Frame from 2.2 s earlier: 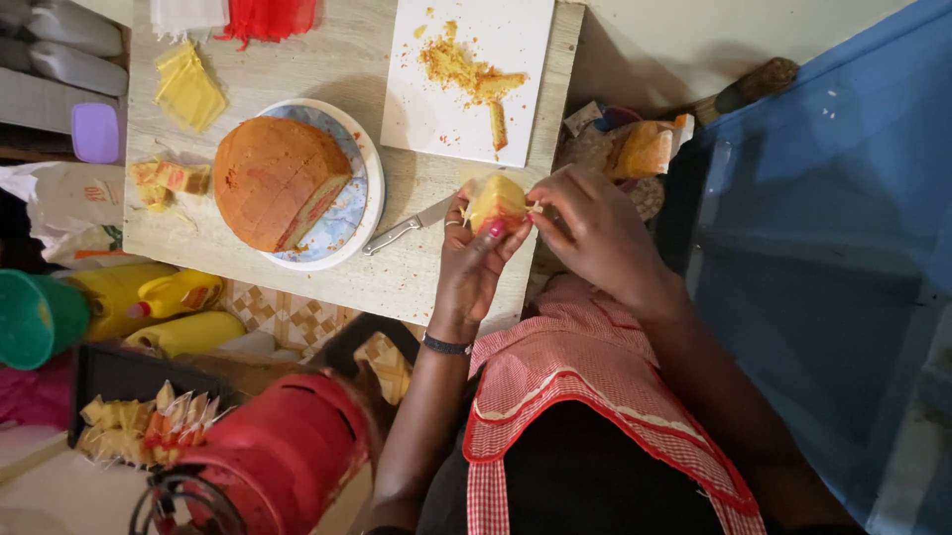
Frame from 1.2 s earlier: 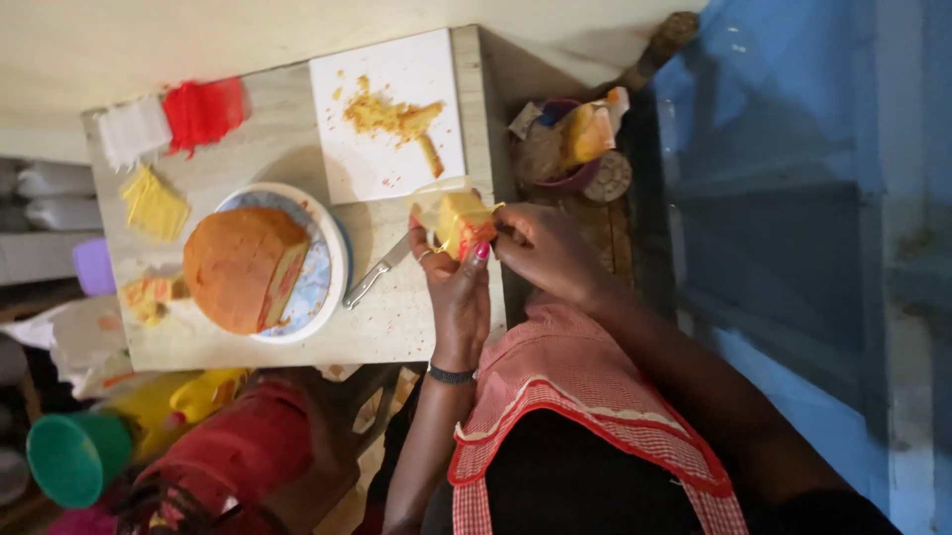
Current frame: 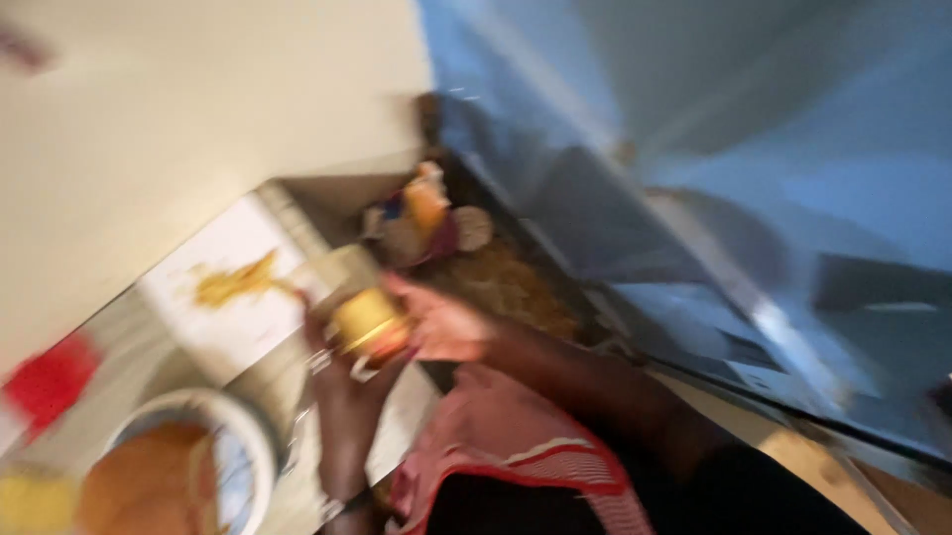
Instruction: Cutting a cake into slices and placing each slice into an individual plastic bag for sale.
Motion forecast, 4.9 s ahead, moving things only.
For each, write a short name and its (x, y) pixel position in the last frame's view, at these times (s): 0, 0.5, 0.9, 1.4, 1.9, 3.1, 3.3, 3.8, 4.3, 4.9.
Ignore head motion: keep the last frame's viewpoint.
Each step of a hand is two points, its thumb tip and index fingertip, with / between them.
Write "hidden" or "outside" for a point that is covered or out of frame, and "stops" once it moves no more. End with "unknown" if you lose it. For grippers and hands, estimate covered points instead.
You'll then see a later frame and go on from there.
yellow drawstring bag with cake slice: (367, 318) (359, 325) (365, 339) (358, 354) (343, 367) (356, 341) (359, 340) (356, 337) (365, 325) (362, 325)
left hand: (411, 351)/(355, 304) (351, 370)/(328, 344) (352, 378)/(337, 353) (339, 381)/(332, 364) (332, 385)/(323, 394) (348, 360)/(344, 368) (350, 358)/(347, 367) (349, 354)/(340, 364) (349, 352)/(334, 355) (352, 351)/(347, 357)
right hand: (391, 282)/(350, 310) (383, 298)/(351, 312) (385, 320)/(355, 325) (372, 337)/(350, 336) (369, 345)/(343, 352) (365, 357)/(357, 316) (366, 353)/(358, 313) (369, 353)/(363, 307) (377, 353)/(380, 297) (377, 350)/(379, 295)

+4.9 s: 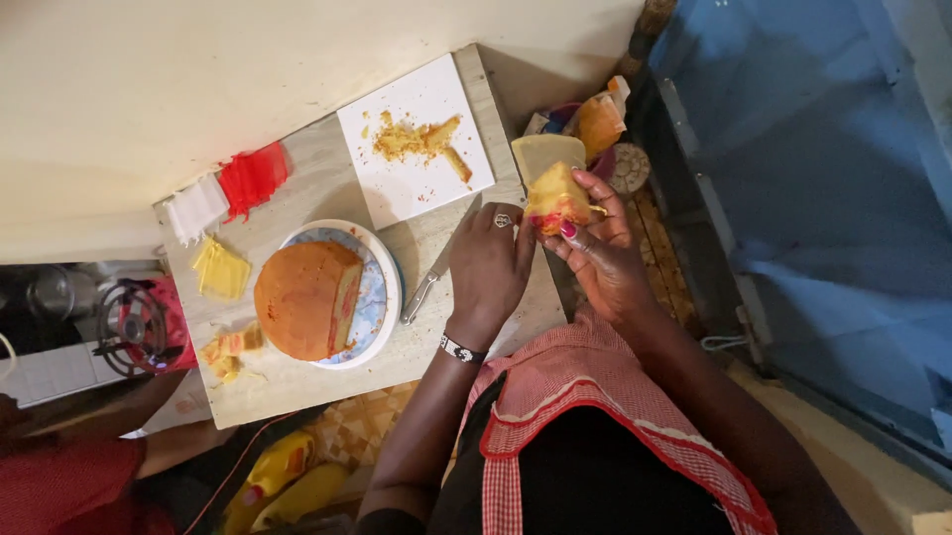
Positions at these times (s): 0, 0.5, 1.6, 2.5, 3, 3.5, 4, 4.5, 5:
yellow drawstring bag with cake slice: (555, 195) (557, 196) (527, 250) (488, 312) (441, 361) (442, 357) (465, 337) stops
left hand: (536, 217)/(523, 223) (532, 221)/(523, 227) (479, 270)/(477, 247) (478, 282)/(514, 288) (433, 332)/(462, 335) (429, 337)/(451, 344) (456, 352)/(453, 332) (452, 345)/(447, 335) (449, 340)/(448, 336)
right hand: (565, 223)/(579, 171) (568, 230)/(582, 172) (521, 295)/(554, 239) (512, 315)/(510, 316) (444, 388)/(454, 380) (455, 372)/(457, 380) (470, 352)/(473, 356) stops

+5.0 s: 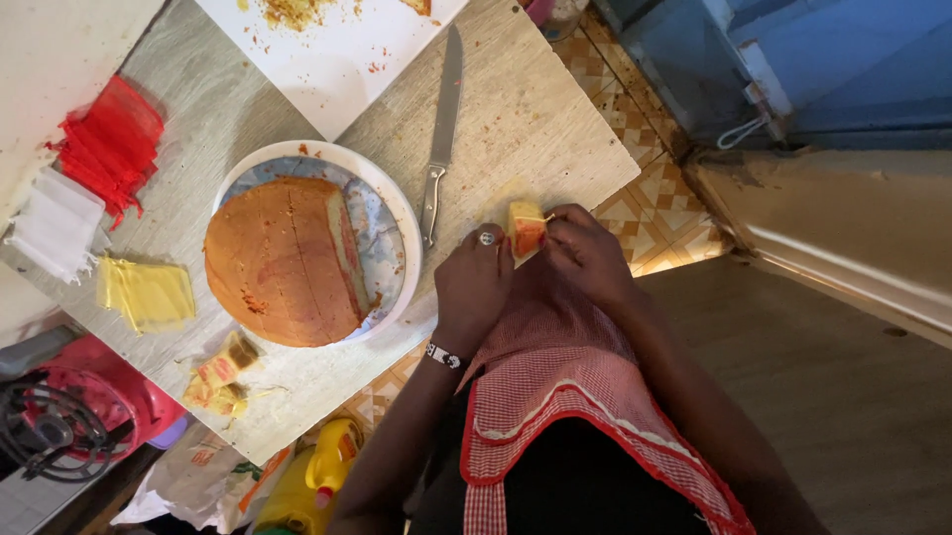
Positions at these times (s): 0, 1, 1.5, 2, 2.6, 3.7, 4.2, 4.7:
yellow drawstring bag with cake slice: (525, 230) (563, 261) (611, 230) hidden hidden outside (259, 416) (144, 404)
left hand: (509, 243)/(500, 239) (553, 330)/(517, 212) (610, 204)/(615, 142) unknown
right hand: (545, 242)/(548, 243) (586, 256)/(600, 279) (765, 178)/(712, 91) unknown

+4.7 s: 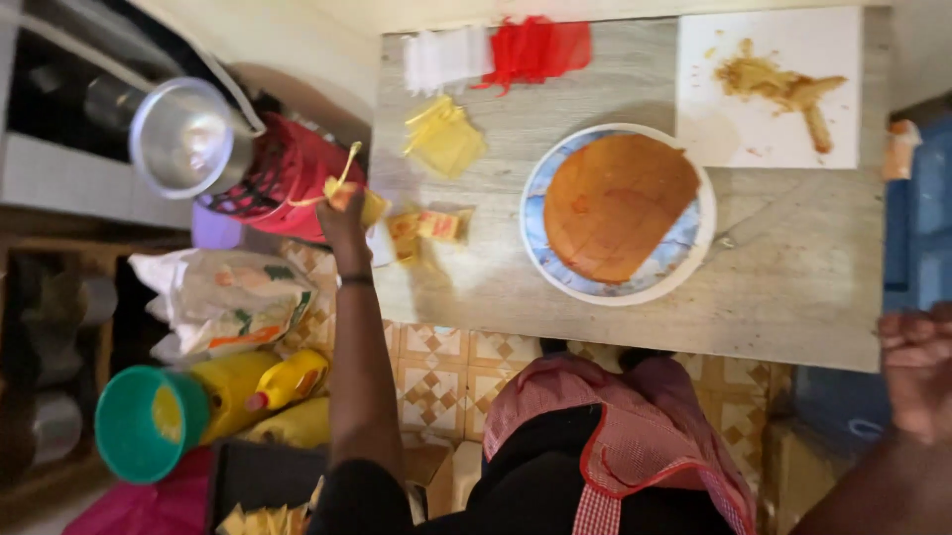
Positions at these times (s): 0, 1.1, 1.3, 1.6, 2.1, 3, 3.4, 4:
yellow drawstring bag with cake slice: (354, 202) (384, 192) stops
blue and white plate with round cake: (617, 211) (609, 206) (606, 210) (601, 217) stops
long kitchen knife: (748, 223) (751, 250) (773, 275) (799, 303) (646, 331) (639, 320) (633, 315) (625, 308)
left hand: (356, 193)/(341, 201) (563, 269)/(530, 260) (583, 272)/(528, 248) (570, 282)/(513, 240) (580, 281)/(509, 252) stops
right hand: outside (715, 280)/(735, 268) (755, 309)/(800, 283) (729, 345)/(740, 340) (666, 402)/(655, 348) (672, 404)/(647, 339) (672, 398)/(650, 336) (675, 390)/(641, 325)

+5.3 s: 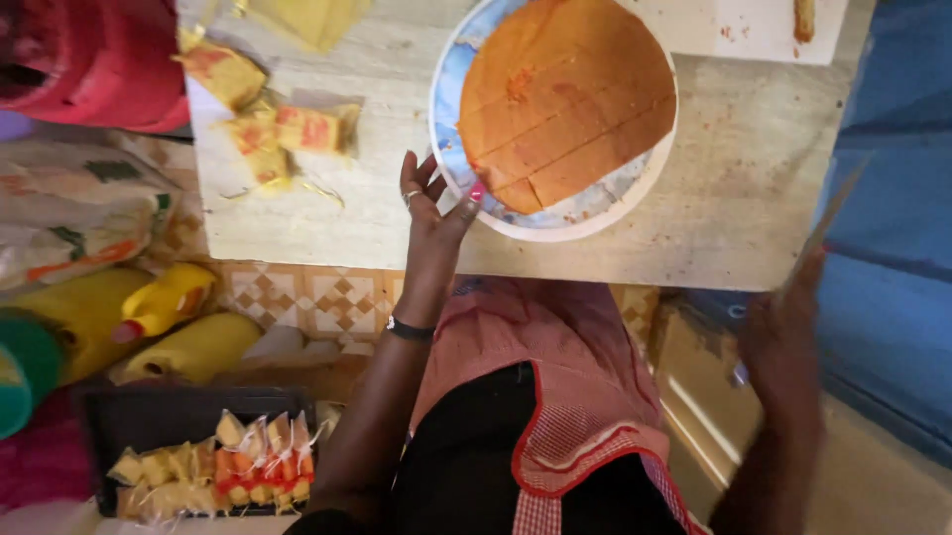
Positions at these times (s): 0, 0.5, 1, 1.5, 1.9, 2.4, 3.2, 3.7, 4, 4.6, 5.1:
long kitchen knife: (811, 250) (733, 169) stops
white sheer drawstring bag: hidden hidden hidden hidden outside outside outside (501, 272) (483, 295) (493, 295) (469, 283)
left hand: (473, 191)/(410, 152) (411, 160)/(367, 120) (357, 141)/(332, 129) (324, 99)/(286, 40) outside outside outside (461, 294)/(465, 240) (502, 313)/(474, 271) (469, 305)/(456, 274) (447, 272)/(444, 253)
right hand: (756, 300)/(819, 253) (682, 244)/(715, 206) (696, 246)/(710, 216) (724, 265)/(749, 232) (753, 289)/(781, 260) (759, 308)/(791, 279) (789, 311)/(797, 283) (534, 295)/(543, 276) (537, 302)/(537, 276) (536, 314)/(550, 310) (535, 279)/(537, 247)

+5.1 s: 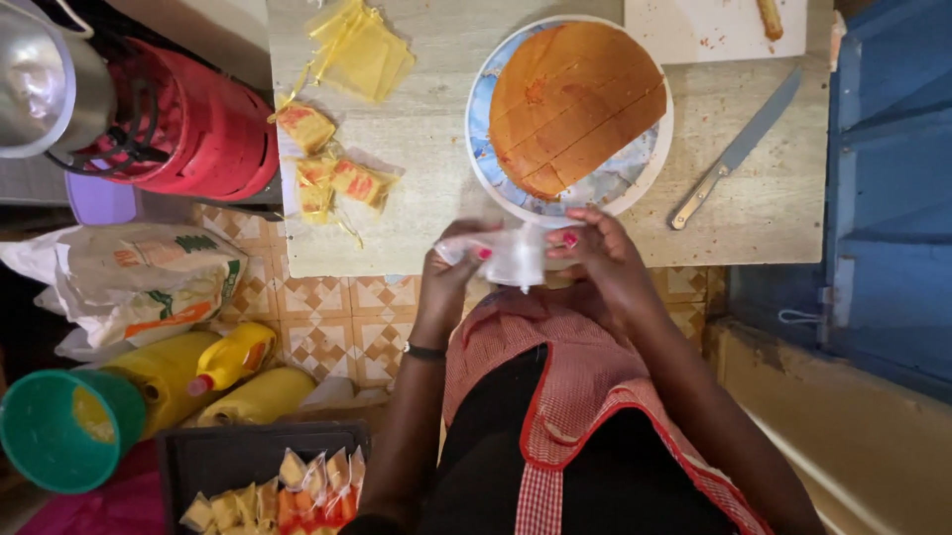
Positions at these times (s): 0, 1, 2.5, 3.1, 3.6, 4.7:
long kitchen knife: (736, 152) (736, 152) (652, 256) (642, 245) (629, 248) (684, 229)
white sheer drawstring bag: (509, 254) (559, 241) (510, 220) (520, 218) (516, 218) (571, 234)
left hand: (489, 249)/(485, 234) (557, 253)/(550, 212) (482, 218)/(518, 209) (492, 217)/(523, 210) (492, 217)/(523, 210) (549, 229)/(564, 218)
right hand: (566, 242)/(564, 220) (571, 195)/(543, 201) (683, 290)/(666, 270) (668, 277)/(653, 249) (658, 279)/(642, 253) (716, 329)/(713, 272)

